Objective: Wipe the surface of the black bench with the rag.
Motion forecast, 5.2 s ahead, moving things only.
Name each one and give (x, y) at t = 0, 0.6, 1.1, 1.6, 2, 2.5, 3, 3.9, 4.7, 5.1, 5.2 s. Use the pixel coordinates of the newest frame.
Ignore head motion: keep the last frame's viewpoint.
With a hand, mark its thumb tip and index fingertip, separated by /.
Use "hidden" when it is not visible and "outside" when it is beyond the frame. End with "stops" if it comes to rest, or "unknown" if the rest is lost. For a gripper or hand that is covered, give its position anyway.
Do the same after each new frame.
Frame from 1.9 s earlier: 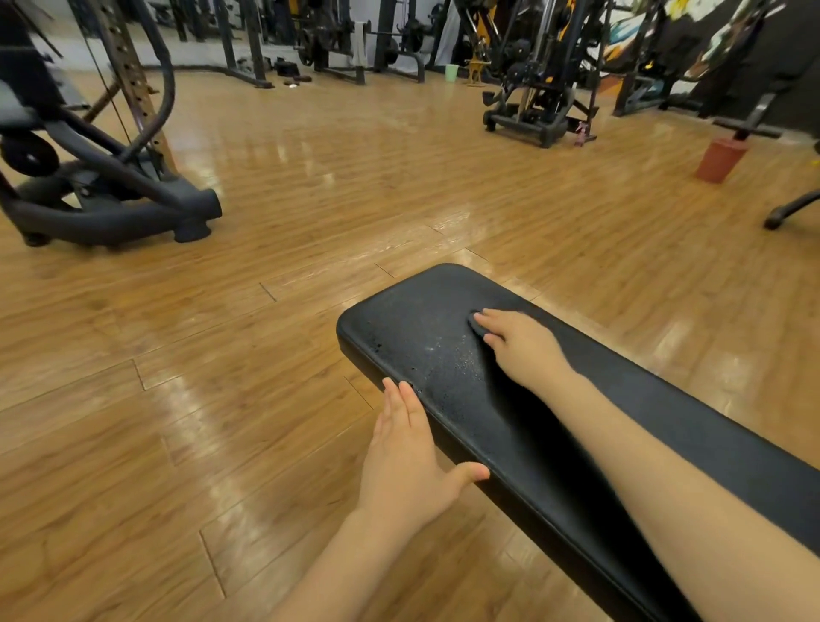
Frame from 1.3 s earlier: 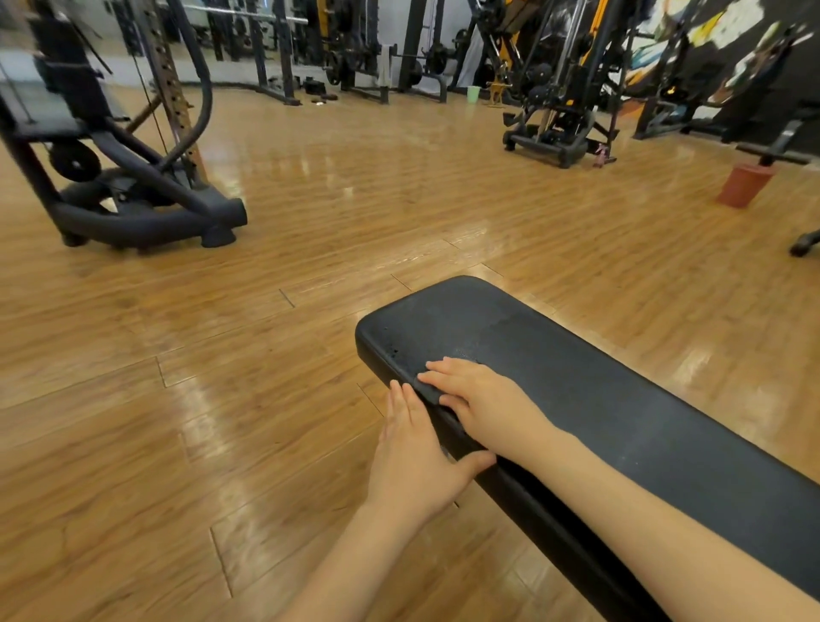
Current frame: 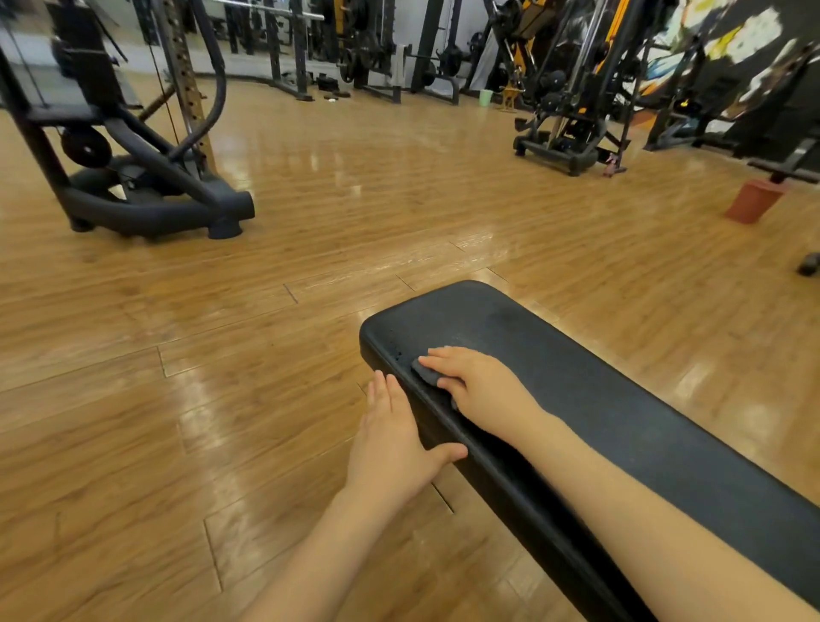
gray rag with yellow patch: (427, 372) (486, 310) (412, 388) (482, 298) (429, 315) (390, 354) (477, 282) (429, 350) (666, 604) outside outside
left hand: (465, 439)/(385, 362) (468, 441)/(388, 358) (472, 442)/(399, 362) (469, 444)/(384, 354) (471, 442)/(382, 354) (473, 446)/(376, 348) (470, 453)/(376, 346) (428, 434)/(352, 341) (575, 607)/(524, 498) (611, 603)/(545, 500) (600, 601)/(547, 498)
right hand: (437, 370)/(415, 346) (495, 313)/(487, 296) (419, 386)/(395, 363) (490, 303)/(479, 289) (437, 319)/(424, 296) (398, 354)/(377, 334) (481, 284)/(475, 277) (400, 366)/(380, 347) outside/(609, 586) outside outside

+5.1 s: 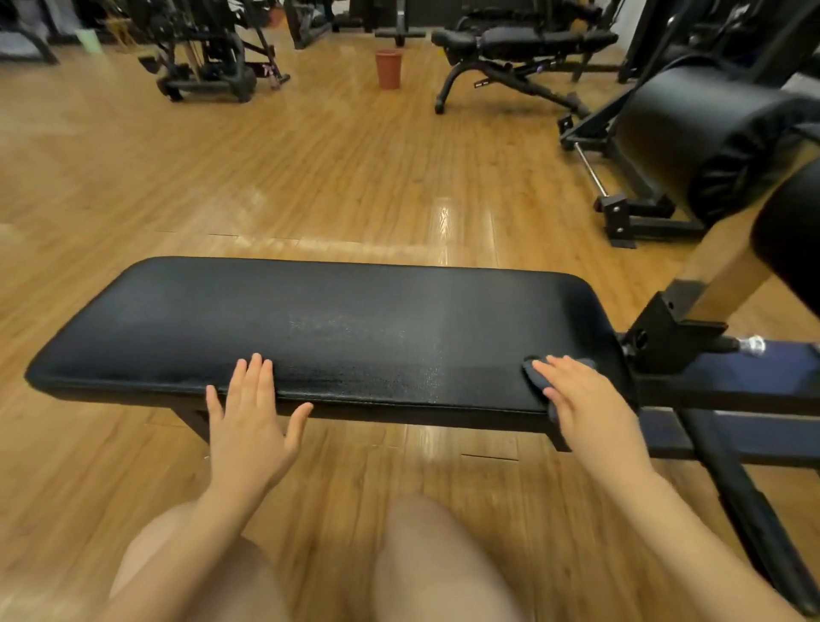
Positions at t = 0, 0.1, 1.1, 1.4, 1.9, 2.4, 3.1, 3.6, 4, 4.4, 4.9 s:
gray rag with yellow patch: (538, 376) (556, 365) (245, 357) (118, 347) (67, 333) (229, 333) (514, 327) (543, 304) (358, 312) (214, 317) (106, 299)
left hand: (311, 397)/(268, 376) (308, 402)/(267, 374) (262, 385)/(139, 365) (270, 391)/(122, 386) (274, 396)/(131, 378) (268, 391)/(142, 370) (314, 396)/(259, 351) (316, 392)/(261, 348) (281, 371)/(221, 343) (214, 355)/(130, 356) (203, 360)/(128, 358)
right hand: (552, 391)/(537, 367) (571, 374)/(555, 348) (255, 360)/(221, 346) (131, 344)/(97, 340) (78, 329)/(51, 323) (238, 333)/(214, 316) (523, 337)/(508, 313) (550, 310)/(546, 289) (365, 318)/(349, 293) (224, 315)/(199, 302) (116, 294)/(93, 289)

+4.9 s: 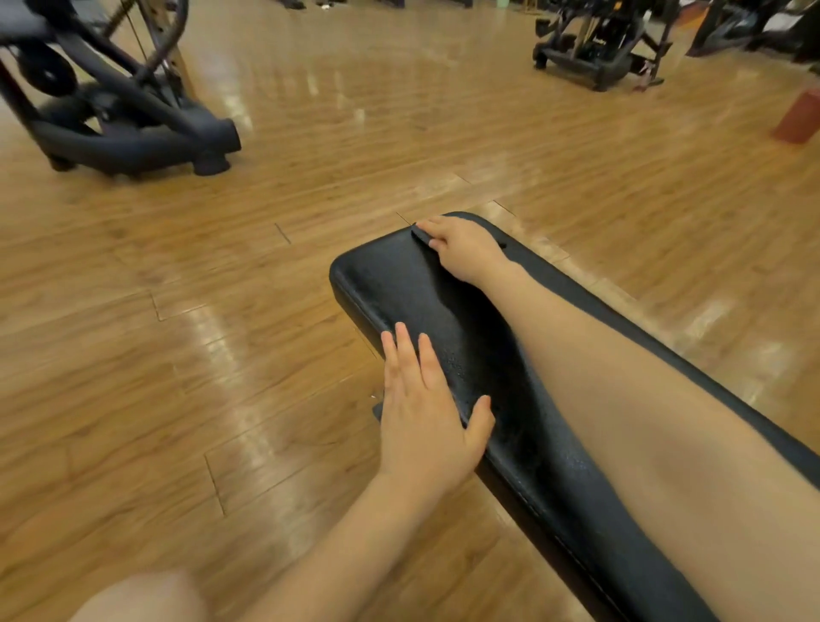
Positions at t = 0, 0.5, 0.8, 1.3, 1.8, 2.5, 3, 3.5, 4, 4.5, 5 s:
gray rag with yellow patch: (422, 236) (476, 272) (587, 360) outside outside outside (618, 324) (482, 230) (526, 265) (785, 448) (804, 491)
left hand: (484, 393)/(414, 322) (487, 384)/(417, 323) (485, 386)/(420, 325) (520, 424)/(474, 353) (517, 430)/(478, 357) (515, 435)/(474, 361) (509, 432)/(468, 382) (507, 435)/(478, 372) (506, 433)/(475, 375) (509, 437)/(466, 391) (585, 435)/(568, 353)
right hand: (432, 238)/(418, 220) (483, 278)/(475, 253) (601, 369)/(588, 333) outside outside outside (633, 334)/(623, 318) (492, 235)/(479, 218) (543, 273)/(522, 250) (805, 475)/(778, 427) (816, 509)/(815, 461)

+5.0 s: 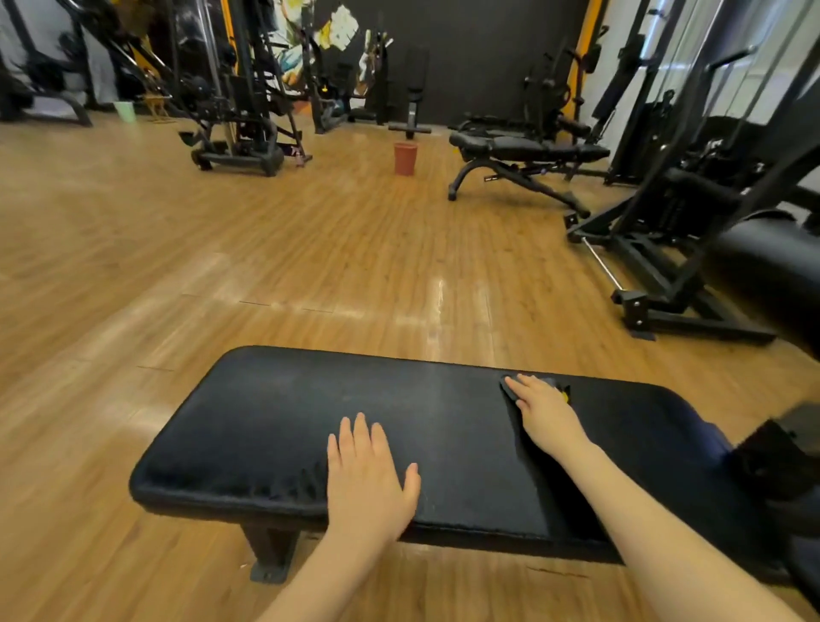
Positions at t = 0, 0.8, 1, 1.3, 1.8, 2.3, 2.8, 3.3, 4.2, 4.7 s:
gray rag with yellow patch: (512, 391) (546, 407) (622, 407) (685, 394) (713, 423) (763, 488) (694, 399) (784, 519) (789, 539) (750, 517)
left hand: (415, 452)/(376, 409) (536, 431)/(513, 386) (563, 424)/(539, 379) (579, 421)/(561, 379) (580, 421)/(563, 378) (581, 420)/(562, 379) (580, 421)/(563, 378) (582, 422)/(563, 382) stops
right hand: (520, 396)/(507, 373) (556, 413)/(540, 388) (634, 414)/(618, 391) (682, 397)/(679, 383) (702, 423)/(701, 431) (749, 487)/(745, 476) (688, 399)/(679, 400) (781, 513)/(774, 495) (803, 551)/(812, 517) (762, 525)/(753, 495)

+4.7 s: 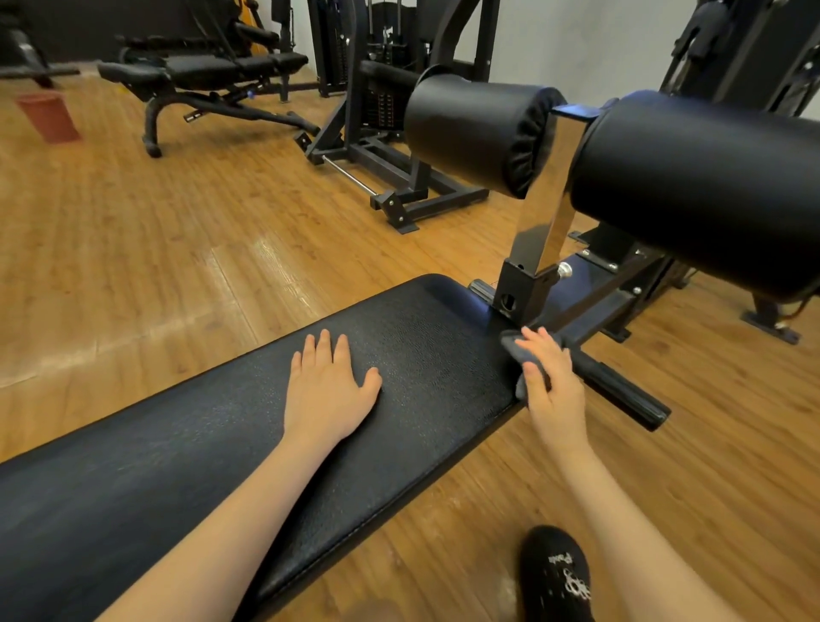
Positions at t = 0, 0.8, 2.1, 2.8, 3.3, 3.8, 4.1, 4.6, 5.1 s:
gray rag with yellow patch: (520, 355) (508, 376) (450, 413) (449, 434) (371, 480) (432, 450) (437, 436) (333, 504) (354, 498)
left hand: (372, 362)/(338, 326) (372, 364)/(339, 329) (300, 576)/(236, 537) (306, 592)/(213, 541) (309, 593)/(212, 540) (317, 595)/(219, 538) (308, 602)/(215, 541) outside outside
right hand: (529, 357)/(515, 336) (516, 370)/(503, 356) (451, 430)/(440, 403) (465, 456)/(432, 424) (392, 508)/(339, 494) (432, 479)/(403, 437) (453, 473)/(418, 428) (334, 573)/(290, 526) (350, 539)/(305, 512)

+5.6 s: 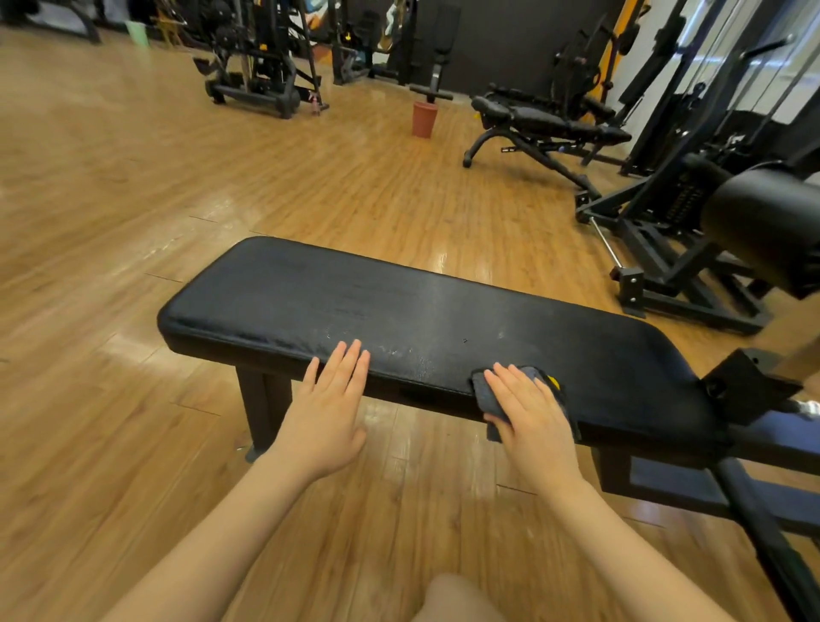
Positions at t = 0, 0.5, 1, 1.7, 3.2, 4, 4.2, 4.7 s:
gray rag with yellow patch: (507, 391) (387, 351) (393, 370) (415, 369) (305, 343) (278, 339) (246, 332) (273, 339)
left hand: (369, 409)/(362, 339) (344, 391)/(323, 323) (348, 390)/(324, 324) (314, 394)/(290, 325) (350, 389)/(345, 345) (311, 379)/(314, 335) (255, 363)/(266, 320) (289, 366)/(308, 335)
right hand: (496, 423)/(491, 374) (350, 374)/(347, 323) (347, 418)/(358, 358) (383, 393)/(368, 356) (367, 316)/(367, 299) (346, 331)/(361, 302) stops

